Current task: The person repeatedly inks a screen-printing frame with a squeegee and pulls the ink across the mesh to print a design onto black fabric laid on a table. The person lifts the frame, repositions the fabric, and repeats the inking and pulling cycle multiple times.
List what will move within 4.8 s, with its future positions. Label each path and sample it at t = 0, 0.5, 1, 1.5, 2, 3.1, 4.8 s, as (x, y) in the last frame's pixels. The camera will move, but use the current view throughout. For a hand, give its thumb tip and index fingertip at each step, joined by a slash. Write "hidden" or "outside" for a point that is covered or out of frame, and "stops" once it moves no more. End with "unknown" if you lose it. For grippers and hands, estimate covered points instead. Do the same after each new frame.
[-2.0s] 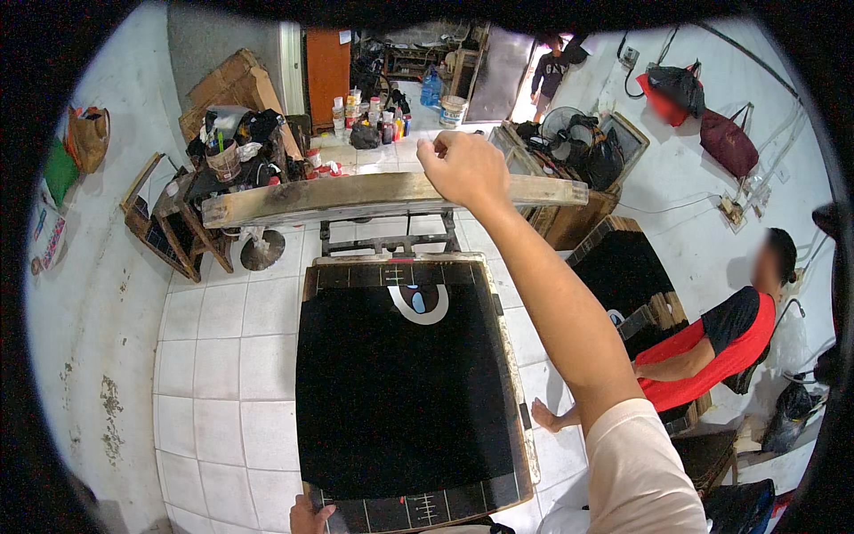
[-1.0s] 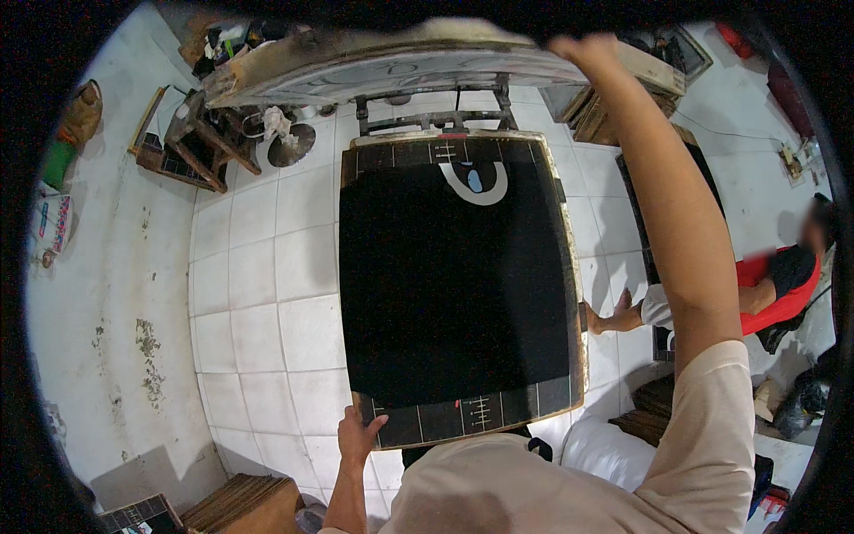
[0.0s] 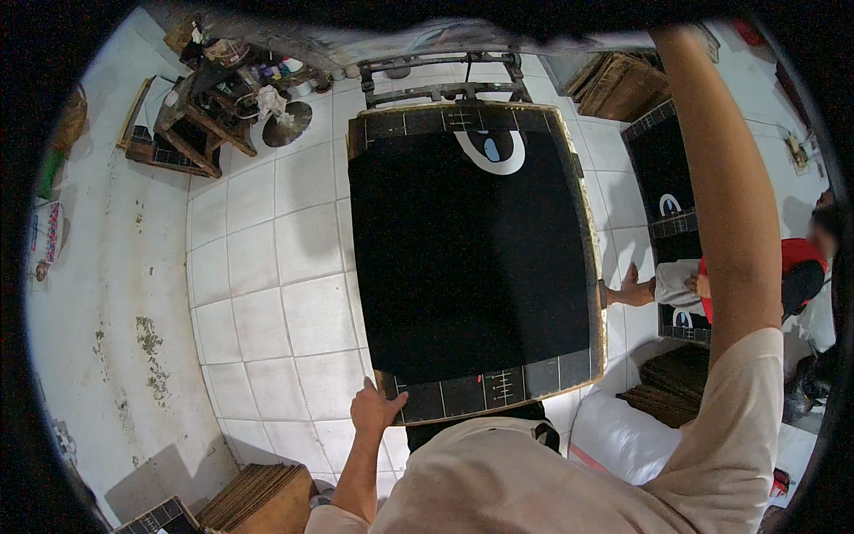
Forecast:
wooden screen-printing frame: (447, 37) (470, 181) (463, 195) (461, 191) (461, 191) (463, 195) (480, 33)
ink-stained squeegee: hidden (486, 87) (480, 110) (494, 145) (492, 141) (500, 145) hidden
board with black eye-print fabric: (474, 260) (492, 327) stops
left hand: (404, 394)/(371, 385) (380, 291)/(387, 284) (385, 294)/(367, 296) (385, 261)/(350, 252) (385, 264)/(350, 251) (370, 283)/(358, 278) (352, 328)/(353, 331)
right hand: outside (522, 238)/(523, 220) (485, 116)/(477, 102) (502, 162)/(495, 152) (501, 152)/(489, 144) (504, 157)/(494, 145) (644, 17)/outside

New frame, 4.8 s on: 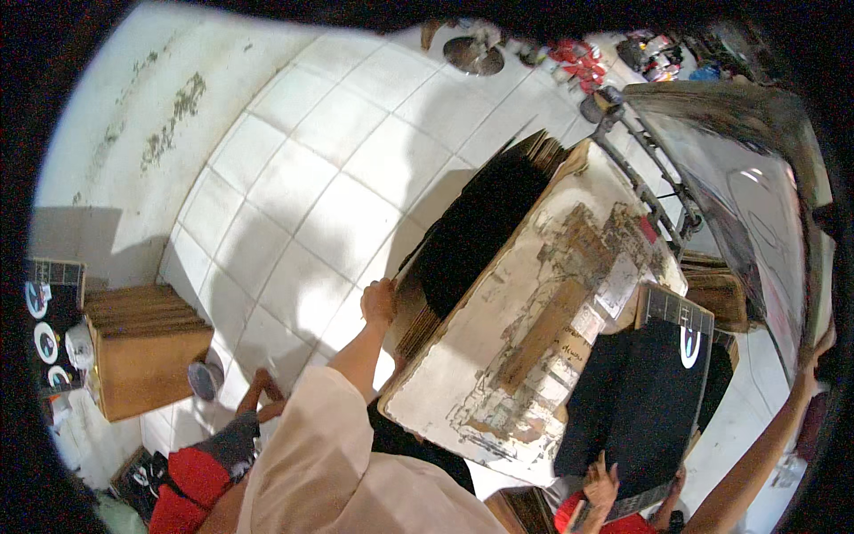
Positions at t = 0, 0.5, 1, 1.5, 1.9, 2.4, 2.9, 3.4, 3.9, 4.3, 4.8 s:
wooden screen-printing frame: (741, 194) (766, 227) (747, 300) (749, 281) (750, 266) (762, 233) (657, 314) (594, 287) stops
ink-stained squeegee: hidden hidden hidden hidden hidden hidden (725, 267) (687, 256) (686, 303) (694, 275) (686, 286)
board with black eye-print fabric: (460, 207) (330, 228) (472, 295) (540, 344) (543, 340) (546, 337) (530, 408) stops
left hand: (392, 283)/(389, 286) (100, 258)/(103, 272) (259, 370)/(262, 370) (395, 398)/(372, 375) (402, 396)/(380, 376) (412, 394)/(382, 367) (531, 331)/(530, 320) (481, 308)/(458, 303) (508, 284)/(490, 245) stops
right hand: (826, 322)/(837, 301) (826, 273)/(820, 265) (823, 306)/(810, 301) (829, 303)/(816, 297) unknown

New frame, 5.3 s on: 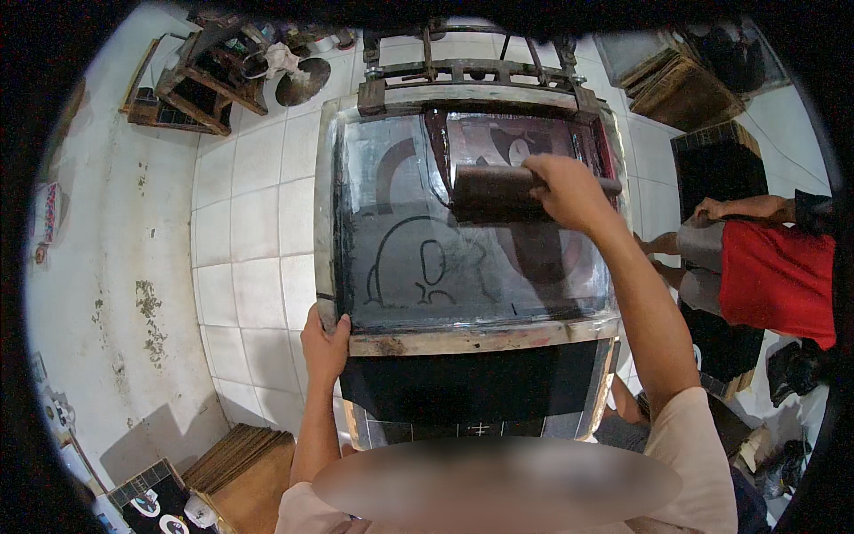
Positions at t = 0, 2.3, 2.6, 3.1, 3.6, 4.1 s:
wooden screen-printing frame: (471, 218) hidden hidden (498, 82) (462, 56) (426, 33)
board with black eye-print fabric: hidden (270, 287) (174, 359) (356, 330) (468, 315) (463, 310)
left hand: (344, 318)/(332, 307) (231, 344)/(235, 353) (128, 470)/(139, 475) (273, 447)/(279, 449) (364, 428)/(338, 418) (369, 430)/(344, 419)

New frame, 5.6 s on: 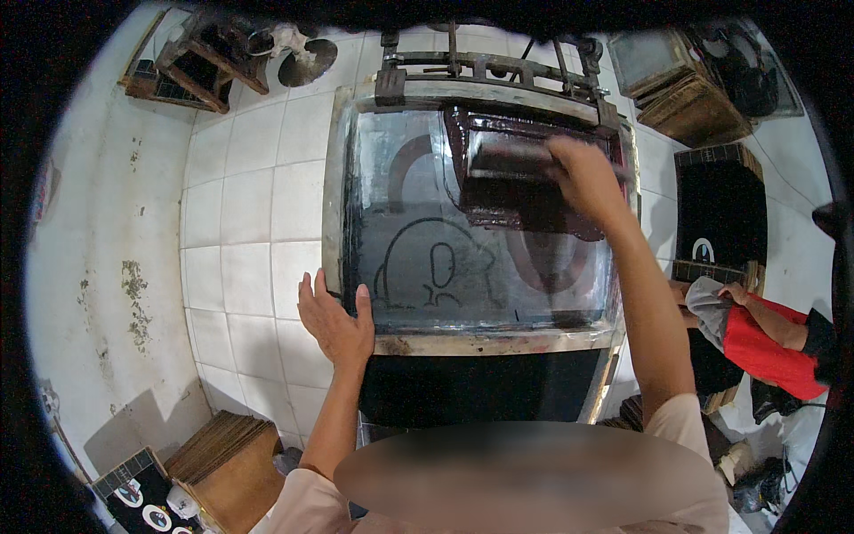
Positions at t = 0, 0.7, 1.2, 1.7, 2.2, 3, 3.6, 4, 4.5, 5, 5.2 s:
wooden screen-printing frame: (480, 214) (481, 215) (480, 216) (480, 219) (481, 220) (496, 234) (500, 232) (489, 219) (492, 213) (499, 203) (496, 204)
ink-stained squeegee: (544, 163) (540, 182) (540, 191) (545, 212) (542, 103) (557, 122) stops
left hand: (363, 289)/(318, 270) (361, 291)/(318, 273) (361, 295)/(319, 271) (345, 318)/(333, 306) (346, 317)/(336, 306) (339, 303)/(335, 285) (337, 283)/(337, 271) (342, 280)/(343, 262) (337, 269)/(335, 256) (319, 262)/(327, 258) (322, 263)/(329, 258)
right hand: (552, 168)/(549, 155) (544, 170)/(532, 153) (546, 183)/(539, 178) (548, 209)/(542, 193) (536, 129)/(526, 85) (489, 403)/(504, 384) (463, 448)/(475, 435) (473, 475)/(480, 467) (490, 475)/(491, 474) (547, 444)/(547, 442) (561, 438)/(561, 434)

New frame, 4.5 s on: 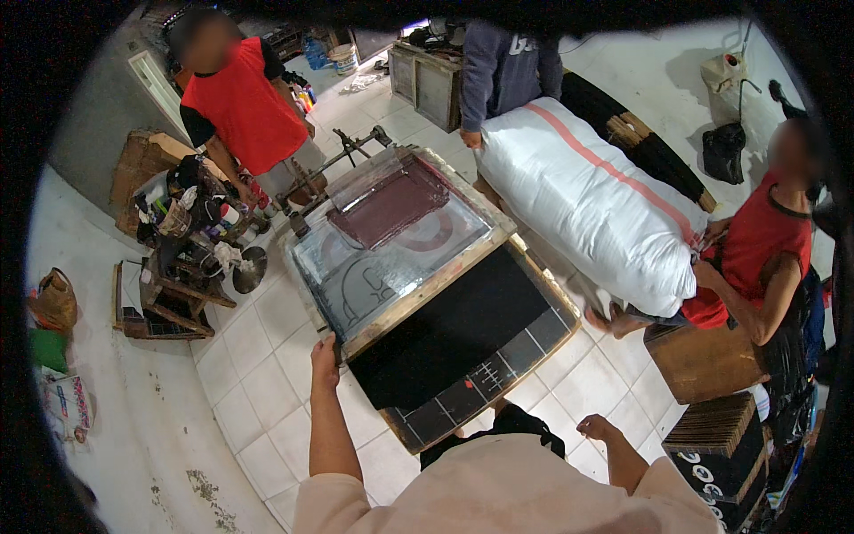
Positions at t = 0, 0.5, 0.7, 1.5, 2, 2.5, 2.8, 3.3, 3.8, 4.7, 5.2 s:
wooden screen-printing frame: (390, 247) (394, 243) (391, 244) (386, 244) (368, 238) (372, 228) (354, 207) (374, 181) (383, 168) (350, 186) (348, 196)
left hand: (330, 333)/(329, 336) (319, 337)/(325, 339) (321, 336)/(326, 337) (297, 323)/(289, 323) (296, 304)/(310, 284) (308, 286)/(312, 273) (372, 328)/(351, 322) (470, 409)/(433, 420) (464, 386)/(418, 410) (473, 388)/(421, 408) (478, 387)/(425, 404)
right hand: (576, 428)/(578, 429) (591, 364)/(593, 365) (593, 348)/(594, 348) (443, 236)/(438, 213) (403, 181)/(409, 166) (393, 189)/(406, 173) (372, 155)/(385, 149) (345, 129)/(362, 126) (347, 130)/(358, 127) (349, 129)/(366, 124) (359, 139)/(377, 135)

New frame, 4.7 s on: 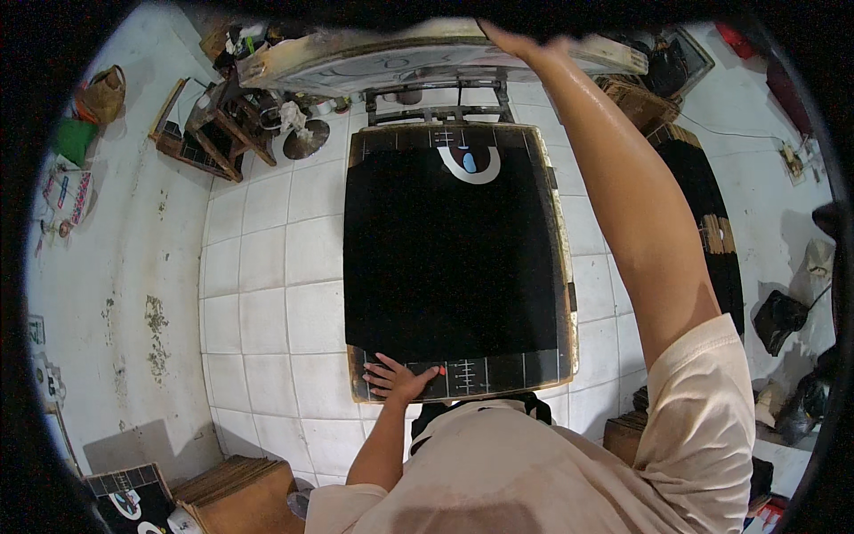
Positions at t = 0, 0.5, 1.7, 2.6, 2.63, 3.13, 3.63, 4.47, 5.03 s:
wooden screen-printing frame: (440, 60) (431, 71) (434, 67) (427, 71) (426, 73) (433, 75) (428, 68) (608, 58) hidden
right hand: outside/(498, 10) (482, 11)/(504, 26) outside/(498, 8) outside/(496, 3) outside/(496, 1) outside/(489, 2) outside/(499, 16) outside/(502, 9) unknown

